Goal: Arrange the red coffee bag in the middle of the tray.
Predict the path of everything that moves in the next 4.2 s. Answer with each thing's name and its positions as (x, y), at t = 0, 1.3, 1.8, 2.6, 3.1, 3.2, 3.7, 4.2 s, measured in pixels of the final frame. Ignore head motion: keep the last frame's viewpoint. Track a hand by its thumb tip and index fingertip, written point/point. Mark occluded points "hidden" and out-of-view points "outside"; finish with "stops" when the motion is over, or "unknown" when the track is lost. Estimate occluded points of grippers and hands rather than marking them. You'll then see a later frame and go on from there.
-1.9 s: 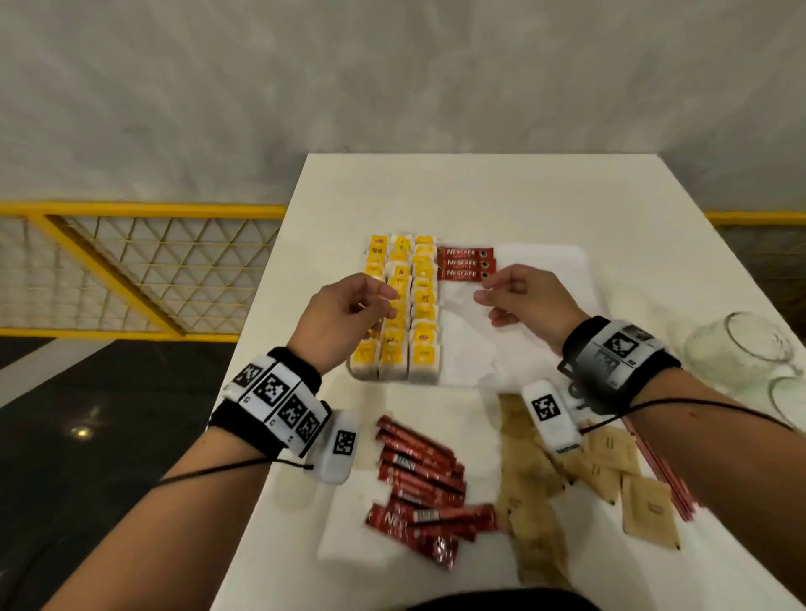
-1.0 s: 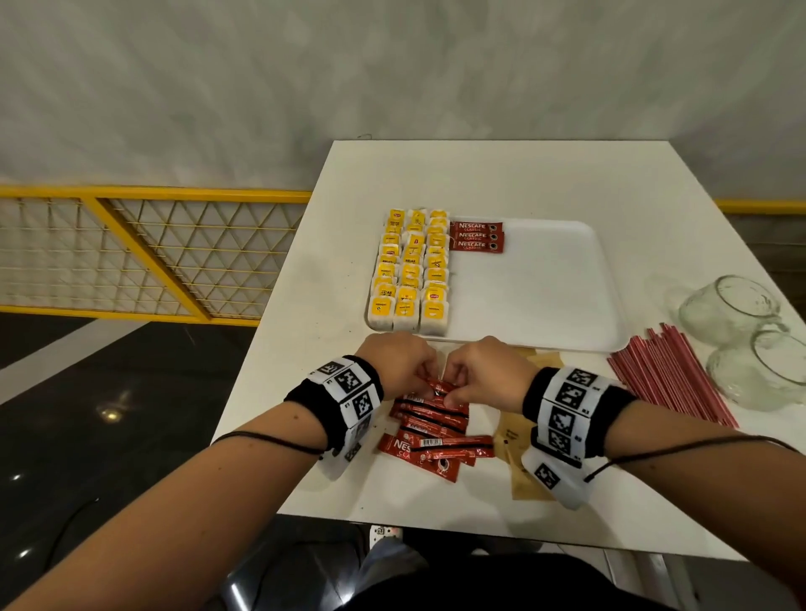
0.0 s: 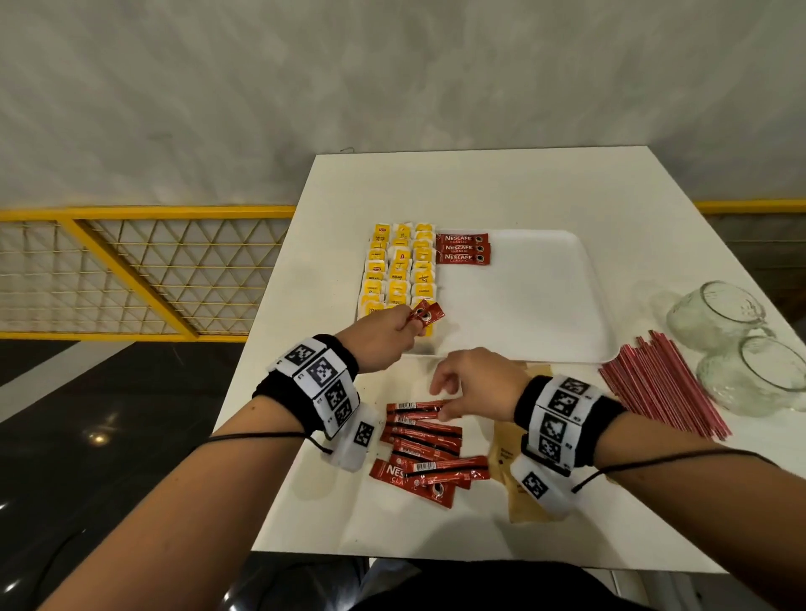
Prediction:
red Nescafe coffee sachet: (419, 408) (460, 286) (480, 275) (463, 261) stops
red Nescafe coffee sachet: (428, 312) (423, 252) (403, 224) (427, 248) (462, 244) (460, 241) (476, 254) (466, 269)
red Nescafe coffee sachet: hidden (414, 256) (396, 222) (419, 247) (412, 231) (417, 236) (426, 240) (398, 228)
left hand: (420, 319)/(416, 334) (445, 273)/(442, 267) (402, 234)/(403, 248) (431, 253)/(442, 265) (426, 232)/(427, 257) (443, 242)/(430, 262) (451, 247)/(449, 257) (395, 242)/(400, 246)
right hand: (436, 421)/(436, 396) (492, 273)/(481, 273) (501, 274)/(502, 277) (480, 217)/(482, 231) (496, 232)/(493, 240) (491, 234)/(488, 239) (470, 255)/(477, 244) (494, 266)/(492, 269)

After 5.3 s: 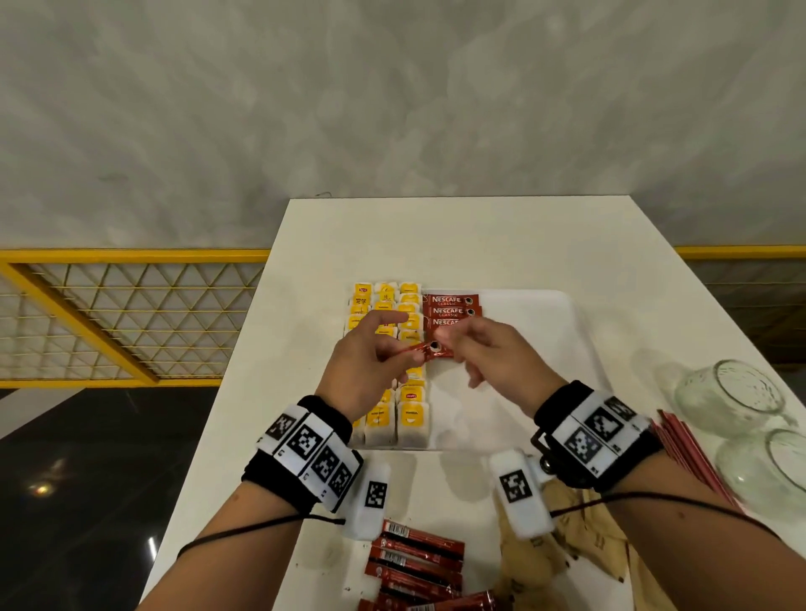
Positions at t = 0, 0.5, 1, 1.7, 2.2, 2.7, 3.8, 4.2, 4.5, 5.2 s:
red Nescafe coffee sachet: (422, 348) (443, 346) (477, 369) (460, 358) stops
red Nescafe coffee sachet: hidden hidden hidden hidden hidden (450, 609) (433, 576) (436, 519) (446, 466) (454, 412)
red Nescafe coffee sachet: hidden hidden hidden hidden hidden hidden (413, 542) (408, 502) (405, 462) (392, 385)
red Nescafe coffee sachet: hidden hidden hidden hidden hidden hidden hidden hidden (398, 457) (385, 388)
left hand: (420, 351)/(407, 318) (413, 343)/(419, 346) (391, 334)/(402, 330) (396, 343)/(406, 339) (392, 337)/(400, 332) (385, 406)/(386, 406) (418, 553)/(409, 529) (406, 507)/(395, 506) (399, 471)/(401, 484) (438, 395)/(421, 409)
right hand: (440, 332)/(443, 341) (459, 340)/(458, 346) (508, 367)/(498, 368) (481, 355)/(493, 361) (490, 335)/(489, 344) (459, 410)/(459, 406) (449, 600)/(452, 556) (434, 552)/(450, 527) (441, 480)/(437, 492) (458, 403)/(465, 424)

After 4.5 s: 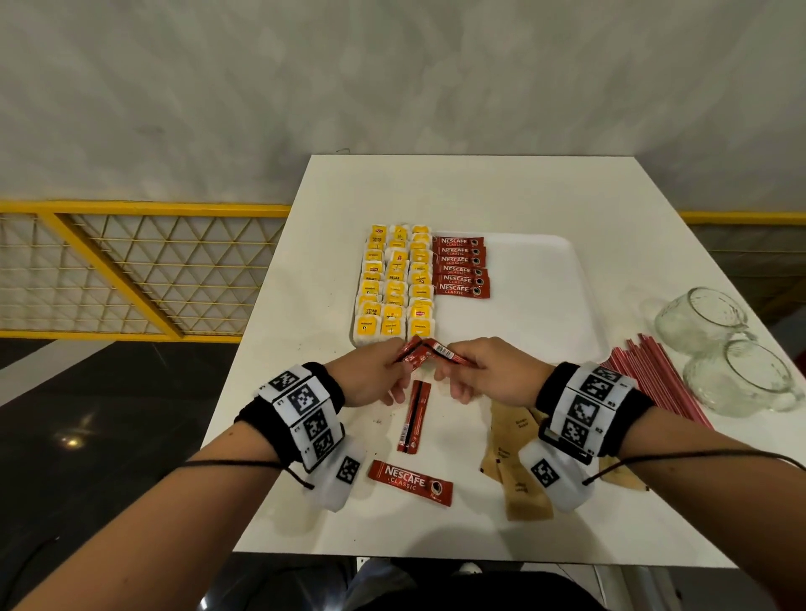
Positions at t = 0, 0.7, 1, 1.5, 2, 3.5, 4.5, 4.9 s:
red Nescafe coffee sachet: (448, 354) (456, 304) (449, 295) (482, 312) (461, 300) stops
red Nescafe coffee sachet: (414, 353) (405, 285) (398, 276) (400, 268) (412, 265) (462, 274) (466, 314) (462, 307)
red Nescafe coffee sachet: (408, 349) (401, 283) (395, 272) (397, 260) (393, 252) (418, 246) (409, 253) (435, 269)
left hand: (409, 361)/(410, 369) (444, 291)/(429, 308) (434, 289)/(413, 296) (402, 283)/(397, 283) (411, 272)/(417, 278) (442, 263)/(434, 269) (406, 277)/(403, 276) (434, 288)/(434, 289)
right hand: (444, 367)/(440, 379) (460, 300)/(465, 316) (479, 299)/(470, 291) (502, 311)/(505, 310) (478, 296)/(500, 293) (495, 274)/(488, 273) (490, 308)/(503, 302) (471, 263)/(480, 276)

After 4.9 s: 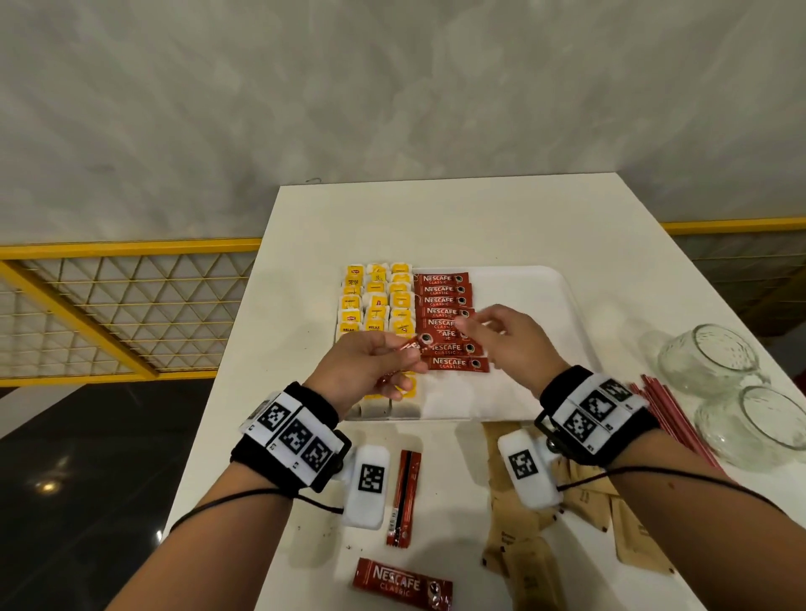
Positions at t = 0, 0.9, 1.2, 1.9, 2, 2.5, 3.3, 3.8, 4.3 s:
red Nescafe coffee sachet: (416, 344) (464, 384) (461, 379) (451, 374) stops
red Nescafe coffee sachet: (404, 498) (404, 498) (404, 498) (404, 498) (404, 498) (427, 478) (454, 376) (450, 353) (466, 384)
red Nescafe coffee sachet: (403, 585) (403, 585) (403, 585) (403, 585) (403, 585) (403, 578) (410, 415) (406, 347) (395, 332)
left hand: (417, 351)/(417, 351) (391, 331)/(401, 332) (406, 345)/(413, 350) (419, 440)/(415, 433) (418, 492)/(416, 482) (419, 578)/(412, 549) (401, 413)/(400, 419) (439, 351)/(432, 357) (390, 340)/(394, 343)
right hand: (457, 318)/(467, 329) (494, 373)/(489, 373) (485, 374)/(498, 368) (445, 400)/(450, 387) (425, 449)/(420, 433) (421, 502)/(417, 476) (460, 368)/(441, 392) (460, 341)/(462, 348) (492, 373)/(491, 384)

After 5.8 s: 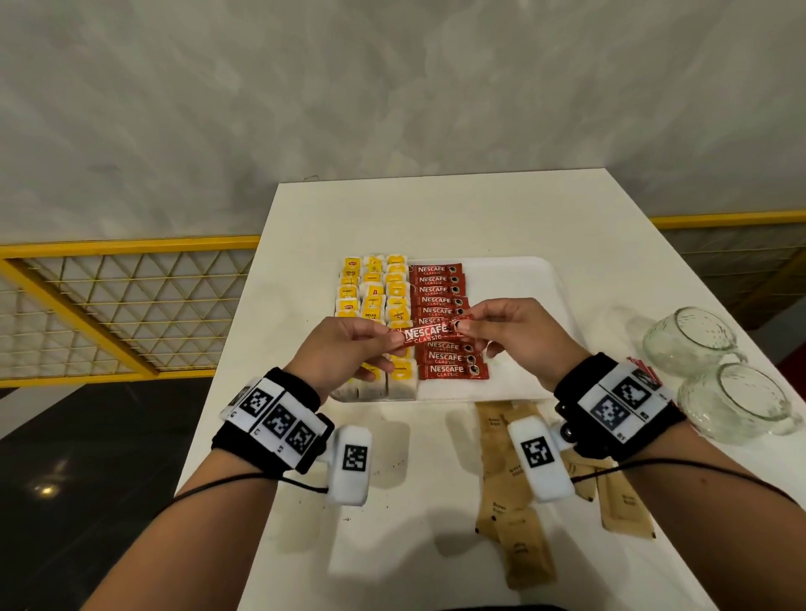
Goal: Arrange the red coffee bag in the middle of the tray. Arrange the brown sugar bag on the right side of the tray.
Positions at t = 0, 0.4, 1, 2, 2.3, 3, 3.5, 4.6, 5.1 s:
red Nescafe coffee sachet: (432, 331) (465, 381) (458, 388) (452, 384) stops
brown sugar packet: hidden hidden hidden (576, 444) (579, 444) (573, 431) (522, 428) (499, 286) (483, 271)
brown sugar packet: hidden hidden hidden (500, 446) (518, 463) (507, 395) (511, 403) (437, 308) (427, 280)
brown sugar packet: hidden hidden hidden hidden hidden (506, 418) (497, 393) (411, 301) (400, 279)
left hand: (398, 334)/(400, 339) (410, 361)/(404, 374) (399, 357)/(399, 365) (519, 462)/(506, 425) (522, 463)/(512, 436) (513, 399)/(502, 396) (526, 424)/(517, 407) (419, 306)/(419, 303) (410, 284)/(414, 277)
right hand: (461, 324)/(458, 326) (487, 376)/(490, 376) (487, 372)/(491, 376) (584, 461)/(562, 417) (587, 469)/(570, 423) (577, 429)/(572, 410) (552, 438)/(559, 406) (506, 287)/(510, 285) (489, 268)/(496, 279)

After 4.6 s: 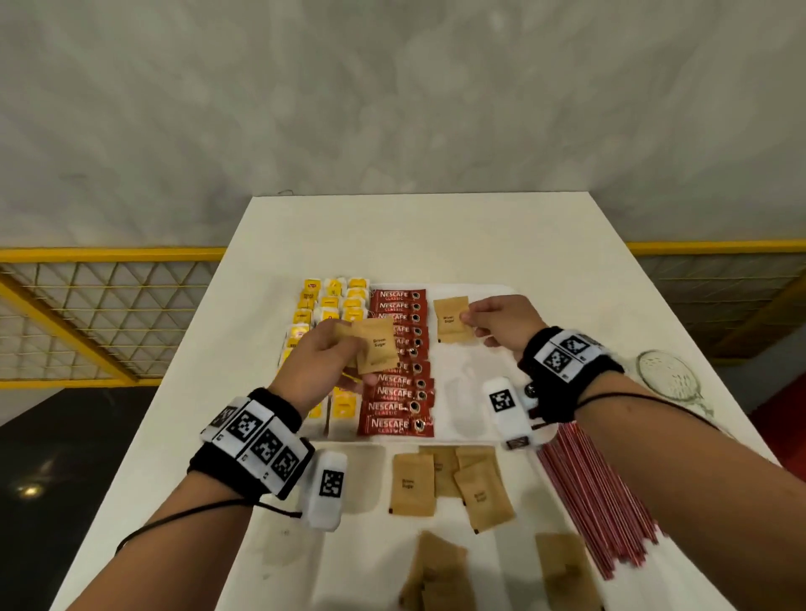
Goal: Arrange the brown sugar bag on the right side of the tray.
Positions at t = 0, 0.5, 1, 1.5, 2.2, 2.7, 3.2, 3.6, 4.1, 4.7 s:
brown sugar packet: (453, 319) (444, 299) (438, 298) (431, 291) stops
brown sugar packet: (377, 344) (372, 312) (376, 319) (392, 320) (470, 300) (467, 300) (460, 292) stops
brown sugar packet: (353, 334) (346, 308) (346, 320) (356, 318) (372, 322) (376, 337) (396, 327) (414, 322) (409, 339) (452, 328)
left hand: (361, 339)/(361, 337) (357, 314)/(362, 307) (365, 317)/(361, 313) (376, 315)/(371, 311) (373, 315)/(375, 318) (372, 331)/(379, 313) (401, 349)/(393, 312) (411, 343)/(413, 336) (399, 312)/(402, 311) (387, 325)/(391, 318)
right hand: (463, 319)/(467, 317) (452, 295)/(459, 307) (442, 281)/(449, 288) (402, 323)/(405, 321) (477, 304)/(482, 303) (472, 293)/(482, 294) (410, 312)/(409, 315) (423, 297)/(422, 302) (419, 336)/(425, 336) (465, 328)/(463, 337)

